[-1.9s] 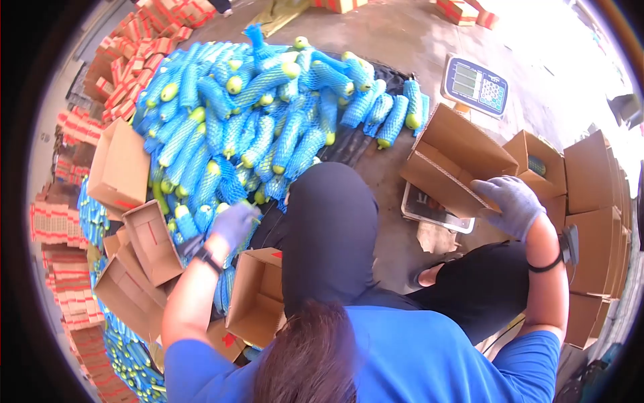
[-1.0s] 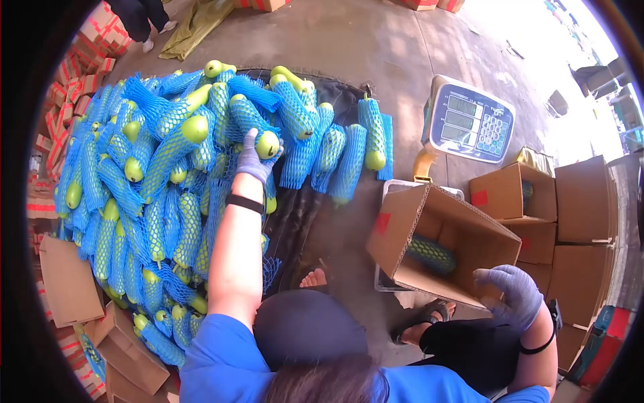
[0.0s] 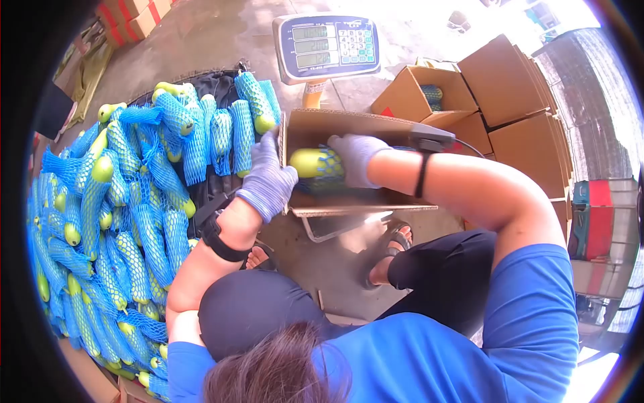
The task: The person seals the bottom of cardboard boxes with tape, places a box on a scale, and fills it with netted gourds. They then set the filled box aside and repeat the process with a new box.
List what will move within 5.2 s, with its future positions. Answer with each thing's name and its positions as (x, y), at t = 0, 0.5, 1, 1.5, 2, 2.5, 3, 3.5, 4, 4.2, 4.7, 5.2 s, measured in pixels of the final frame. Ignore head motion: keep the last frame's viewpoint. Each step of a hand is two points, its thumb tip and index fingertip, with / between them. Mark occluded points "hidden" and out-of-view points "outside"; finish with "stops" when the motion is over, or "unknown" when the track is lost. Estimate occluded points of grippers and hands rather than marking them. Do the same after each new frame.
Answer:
gourd in blue net: (322, 162) (328, 158) (338, 159) stops
gourd in blue net: (174, 113) (174, 113) (165, 107) (192, 93) (336, 130) (333, 185) (328, 185) (348, 185) stops
empty blue foam net sleeve: hidden hidden hidden (207, 178) (297, 179) (279, 191) (252, 175) (261, 262) (279, 226) stops
gourd in blue net: hidden hidden hidden hidden hidden hidden hidden hidden hidden (153, 245) (153, 245) (144, 232)
left hand: (287, 166)/(274, 128) (285, 156)/(270, 125) (183, 116)/(167, 119) (95, 188)/(168, 97) (275, 193)/(276, 125) (291, 202)/(291, 191) (269, 170)/(269, 152) (257, 233)/(257, 226) (229, 193)/(216, 194) (208, 174)/(187, 162) (239, 191)/(213, 175) (161, 246)/(141, 254)
right hand: (350, 177)/(339, 152) (331, 183)/(308, 155) (397, 164)/(383, 138) (378, 128)/(355, 80) (401, 162)/(395, 107) (360, 205)/(354, 167) (365, 201)/(348, 165) (498, 196)/(502, 154) (474, 181)/(470, 142) (471, 172)/(467, 139) (460, 173)/(453, 142) (464, 200)/(453, 159)

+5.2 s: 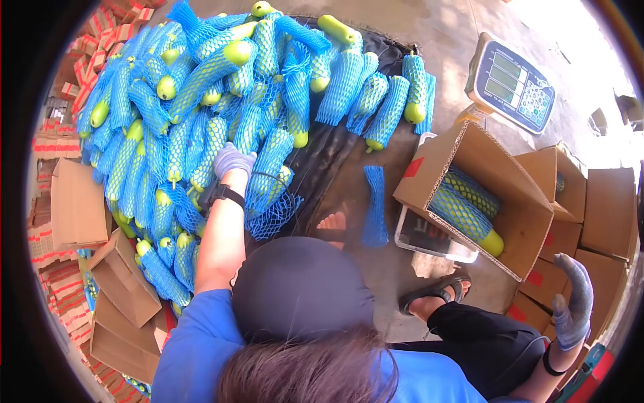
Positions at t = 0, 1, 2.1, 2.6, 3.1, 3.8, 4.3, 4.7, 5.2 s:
gourd in blue net: (245, 131) (532, 205) (474, 183) (472, 189) (526, 224) (569, 335) (536, 269) (312, 177) (227, 139)
gourd in blue net: (268, 168) (268, 168) (268, 168) (268, 168) (280, 147) (494, 199) (484, 193) (475, 189) (475, 189)
left hand: (254, 154)/(228, 148) (458, 195)/(483, 150) (286, 171)/(273, 154) (242, 171)/(225, 160) (257, 181)/(263, 168) (487, 203)/(490, 182) (528, 282)/(582, 279) (279, 235)/(257, 209) (220, 184)/(195, 166)
right hand: (557, 298)/(565, 259) (570, 244)/(560, 224) (488, 220)/(498, 194) (472, 208)/(483, 192) (544, 248)/(546, 229) (573, 373)/(568, 342) (560, 335)/(550, 304) (550, 294)/(543, 253) (561, 271)/(560, 252)

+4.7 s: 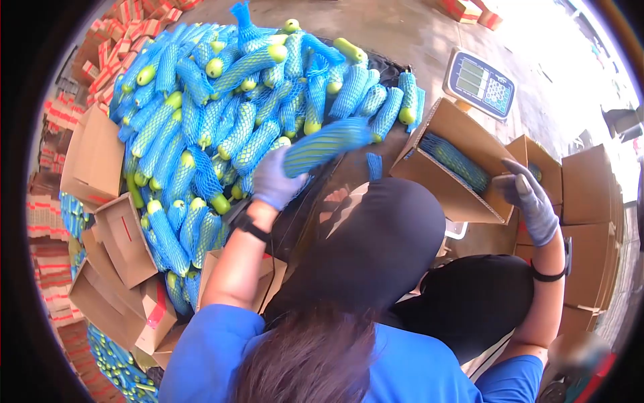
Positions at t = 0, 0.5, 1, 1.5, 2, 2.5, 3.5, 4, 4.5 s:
open cardboard box: (455, 163) (455, 163) (455, 163) (470, 171) (504, 192) (533, 211) (525, 222) stops
open cardboard box: (241, 282) (241, 282) (241, 282) (241, 282) (241, 282) (241, 282) (241, 282) (235, 296) (237, 296)
gourd in blue net: (450, 180) (450, 180) (450, 180) (480, 197) (504, 211) (522, 223) hidden hidden hidden
gourd in blue net: (327, 146) (254, 123) (255, 129) stops
gourd in blue net: (455, 161) (455, 161) (455, 161) (460, 166) (491, 187) (525, 209) (544, 230) hidden hidden
left hand: (303, 171)/(290, 147) (247, 149)/(228, 132) (260, 138)/(240, 114) (440, 123)/(415, 120) (479, 138)/(467, 141) (517, 202)/(503, 198) (368, 93)/(377, 91) (210, 298)/(191, 283) (203, 277)/(183, 259)
right hand: (517, 180)/(505, 165) (532, 194)/(528, 184) (542, 201)/(537, 195) (502, 201)/(503, 209) (537, 233)/(533, 230) (560, 234)/(560, 233) (546, 268)/(548, 249) (526, 292)/(528, 260) (529, 338)/(529, 314)

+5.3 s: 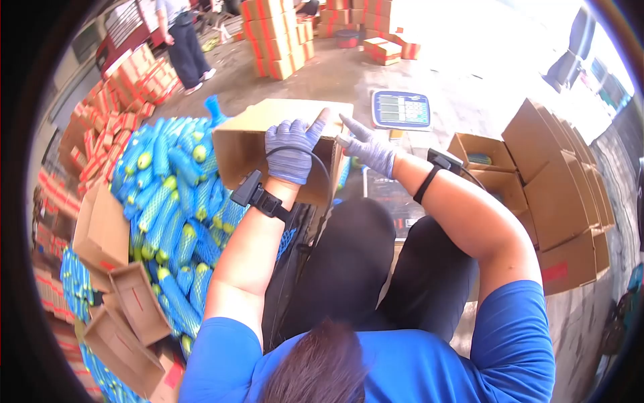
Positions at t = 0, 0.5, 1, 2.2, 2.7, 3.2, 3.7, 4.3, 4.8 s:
open cardboard box: (282, 151) (383, 164) (398, 181) (391, 190) stops
gourd in blue net: (238, 203) (238, 203) (238, 203) (364, 150) (381, 170) (390, 196) (385, 199) stops
gourd in blue net: (282, 173) (282, 173) (282, 173) (282, 173) (282, 173) (282, 169) (309, 136) (336, 120) (375, 119)
left hand: (307, 135)/(327, 111) (304, 157)/(300, 132) (264, 278)/(267, 279) (342, 165)/(342, 139) (293, 202)/(283, 195) (291, 182)/(279, 179) (291, 151)/(317, 146) (358, 193)/(344, 135) (349, 142)/(352, 114)
right hand: (338, 140)/(343, 119) (444, 162)/(445, 163) (440, 171)/(438, 169) (370, 153)/(346, 131) (404, 173)/(401, 163) (390, 200)/(390, 193) (334, 142)/(337, 128) (363, 187)/(370, 181) (345, 184)/(358, 133)

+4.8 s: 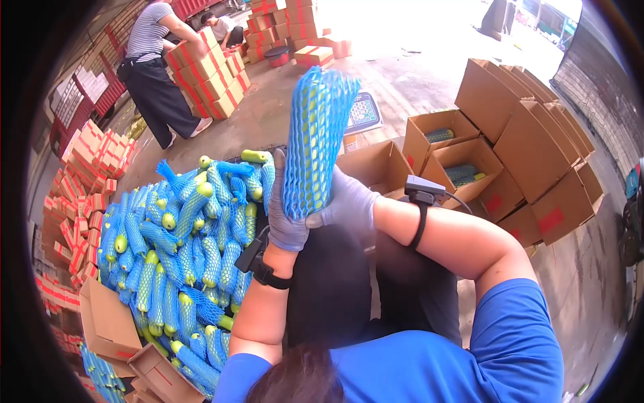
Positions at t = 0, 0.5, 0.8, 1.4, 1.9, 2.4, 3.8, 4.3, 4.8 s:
gourd in blue net: (315, 144) (365, 108) (350, 116) (339, 159) (342, 191) (339, 181) (339, 181) (339, 181) hidden
gourd in blue net: (294, 181) (294, 181) (294, 181) (294, 181) (294, 181) (305, 181) (342, 204) (346, 209) (354, 208)
gourd in blue net: (270, 188) (270, 188) (270, 188) (270, 188) (270, 188) (270, 188) (269, 181) (273, 178) (325, 141)
left hand: (295, 180)/(290, 149) (359, 162)/(357, 145) (348, 151)/(355, 136) (297, 160)/(272, 137) (249, 163)/(258, 166) (316, 205)/(300, 200) (280, 193)/(261, 195) (271, 182)/(270, 179) (312, 177)/(294, 154)
right hand: (305, 224)/(303, 165) (349, 153)/(358, 117) (367, 154)/(371, 140) (345, 173)/(333, 157) (359, 191)/(348, 183) (352, 178)/(342, 168) (350, 205)/(346, 195) (358, 205)/(348, 196) (329, 148)/(318, 143)

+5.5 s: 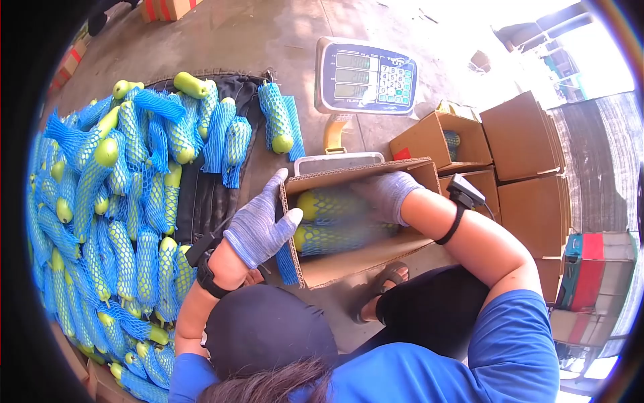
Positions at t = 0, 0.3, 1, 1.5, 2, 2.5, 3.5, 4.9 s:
open cardboard box: (360, 222) (359, 220) (361, 219) (357, 220) (357, 221) (367, 207) (359, 216) (359, 216)
gourd in blue net: (342, 238) (342, 238) (342, 238) (342, 238) (312, 241) (364, 240) (485, 230) (515, 263)
gourd in blue net: (275, 117) (275, 117) (275, 117) (275, 117) (275, 117) (275, 117) (276, 103) (375, 229)
left hand: (293, 211)/(279, 173) (298, 209)/(281, 172) (229, 178)/(237, 154) (234, 178)/(247, 164) (306, 225)/(288, 171) (295, 217)/(281, 171) (299, 142)/(269, 111) (334, 266)/(356, 212)
right hand: (369, 213)/(353, 187) (385, 220)/(369, 189) (390, 212)/(375, 184) (382, 236)/(370, 222) (322, 244)/(307, 224) (305, 248)/(289, 206) (572, 197)/(545, 170) (582, 267)/(572, 232)

